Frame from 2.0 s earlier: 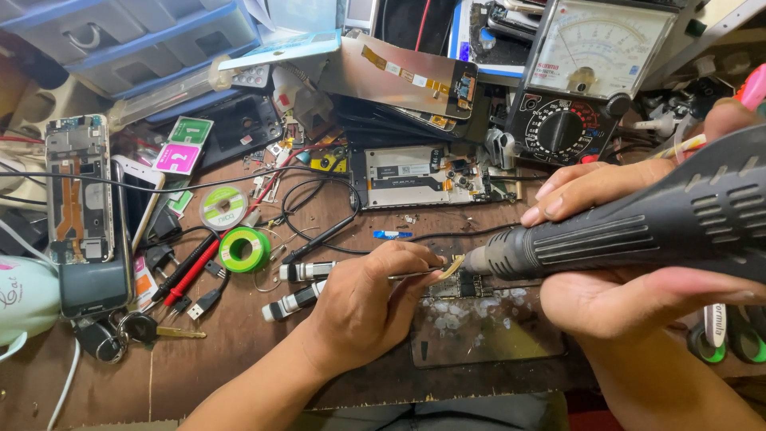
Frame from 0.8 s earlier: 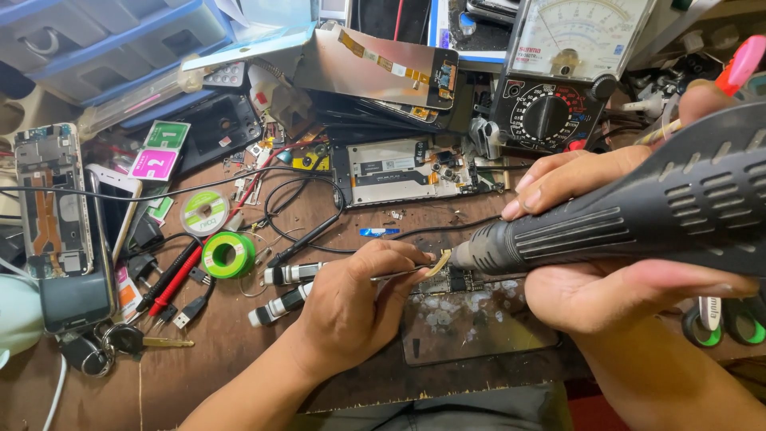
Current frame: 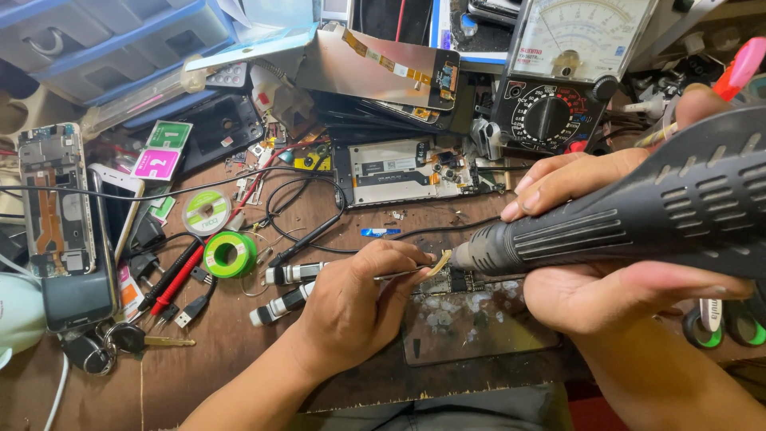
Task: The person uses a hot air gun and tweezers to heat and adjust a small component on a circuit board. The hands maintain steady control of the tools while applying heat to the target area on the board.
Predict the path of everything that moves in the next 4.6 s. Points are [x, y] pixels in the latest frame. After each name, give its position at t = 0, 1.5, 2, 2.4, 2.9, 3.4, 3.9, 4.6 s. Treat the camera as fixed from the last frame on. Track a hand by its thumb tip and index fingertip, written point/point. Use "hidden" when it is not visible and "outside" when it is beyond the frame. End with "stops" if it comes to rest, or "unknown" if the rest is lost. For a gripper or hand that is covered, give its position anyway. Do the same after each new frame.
right hand: [709, 300]/[699, 89] [713, 312]/[713, 102] [714, 303]/[703, 91] [715, 307]/[703, 90] [715, 307]/[715, 98] stops

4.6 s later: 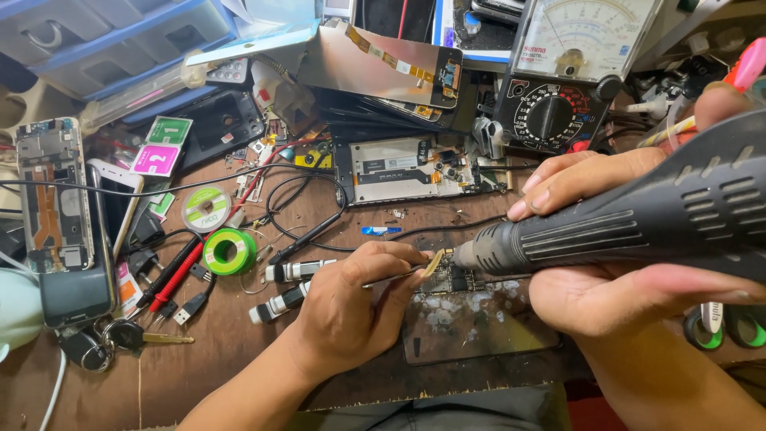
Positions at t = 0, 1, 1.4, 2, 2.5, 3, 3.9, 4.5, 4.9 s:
black hot air gun: [618, 221] [588, 229] [549, 238] [516, 229] [518, 229] [525, 228] [530, 233] [546, 236] [557, 232]
thin metal tweezers: [394, 277] [381, 269] [392, 271] [396, 267] [397, 266] [401, 265] [400, 268] [368, 264] [377, 273]
left hand: [417, 278]/[400, 270] [399, 273]/[383, 261] [402, 276]/[392, 262] [401, 274]/[393, 264] [401, 273]/[396, 264] [405, 272]/[398, 260] [405, 275]/[399, 260] [385, 270]/[366, 258] [400, 275]/[386, 262]
right hand: [720, 316]/[724, 100] [703, 299]/[640, 141] [641, 301]/[543, 208] [589, 275]/[511, 204] [584, 277]/[522, 194] [598, 268]/[527, 195] [602, 279]/[531, 199] [629, 294]/[536, 205] [642, 280]/[538, 205]

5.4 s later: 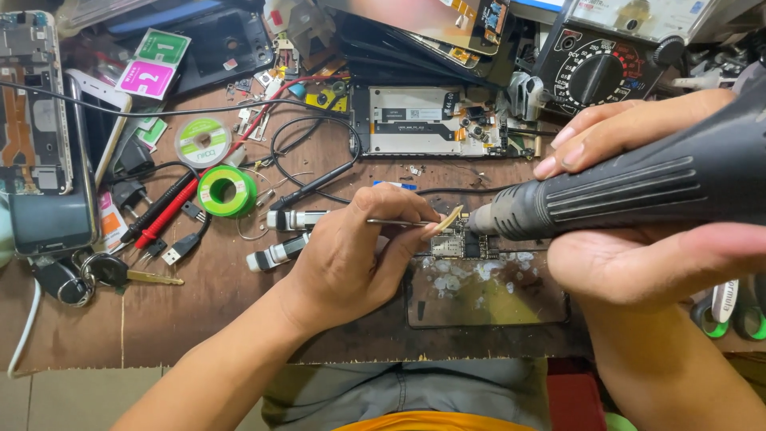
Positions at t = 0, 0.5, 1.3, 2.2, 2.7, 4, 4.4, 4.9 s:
black hot air gun: [628, 187] [624, 189] [632, 186] [644, 179] [635, 185] [682, 180] [674, 183] [668, 181]
thin metal tweezers: [403, 224] [405, 224] [401, 226] [390, 234] stops
left hand: [423, 227]/[416, 212] [426, 230]/[414, 216] [425, 232]/[413, 212] [425, 240]/[399, 224] [426, 243]/[405, 227] stops
right hand: [749, 256]/[579, 168] [752, 260]/[574, 171] [764, 245]/[584, 164] outside/[619, 151] outside/[596, 164] outside/[649, 128] outside/[653, 121] outside/[661, 110]

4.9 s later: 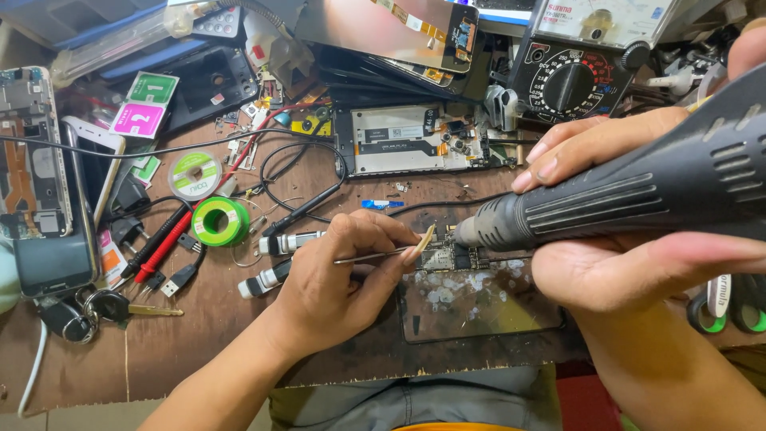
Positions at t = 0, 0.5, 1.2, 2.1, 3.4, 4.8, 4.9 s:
thin metal tweezers: [376, 255] [377, 253] [378, 252] [378, 251] [380, 251] [368, 234] [370, 233]
left hand: [407, 257]/[384, 250] [410, 256]/[384, 249] [409, 255]/[383, 248] [410, 255]/[385, 245] [411, 257]/[386, 247] [399, 237]/[376, 230] [401, 235]/[388, 219]
right hand: [732, 259]/[614, 124] [735, 260]/[623, 116] [730, 268]/[637, 106] [733, 278]/[650, 90] [736, 275]/[694, 54] [757, 268]/[597, 171] [756, 265]/[600, 169]

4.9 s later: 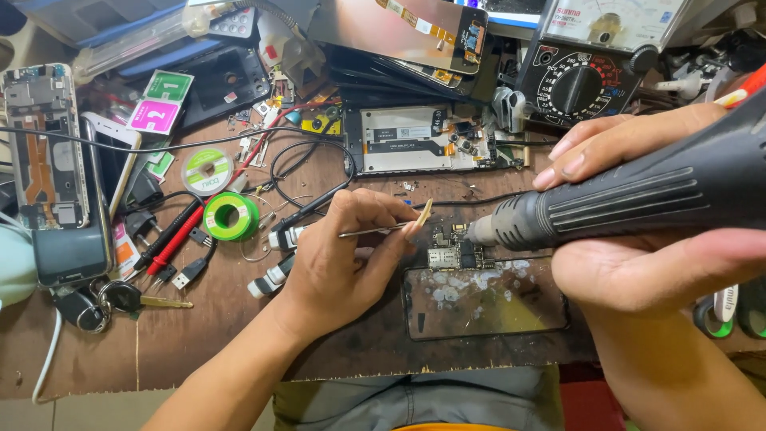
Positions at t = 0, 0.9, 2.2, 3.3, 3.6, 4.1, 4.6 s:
thin metal tweezers: [378, 230] [379, 224] [379, 247] stops
left hand: [408, 233]/[395, 216] [410, 227]/[393, 210] [411, 251]/[389, 238] stops
right hand: [756, 260]/[606, 169] [745, 259]/[598, 169] [748, 257]/[647, 118] [743, 272]/[749, 54] [749, 270]/[737, 59] [746, 278]/[710, 74] [749, 275]/[684, 83]

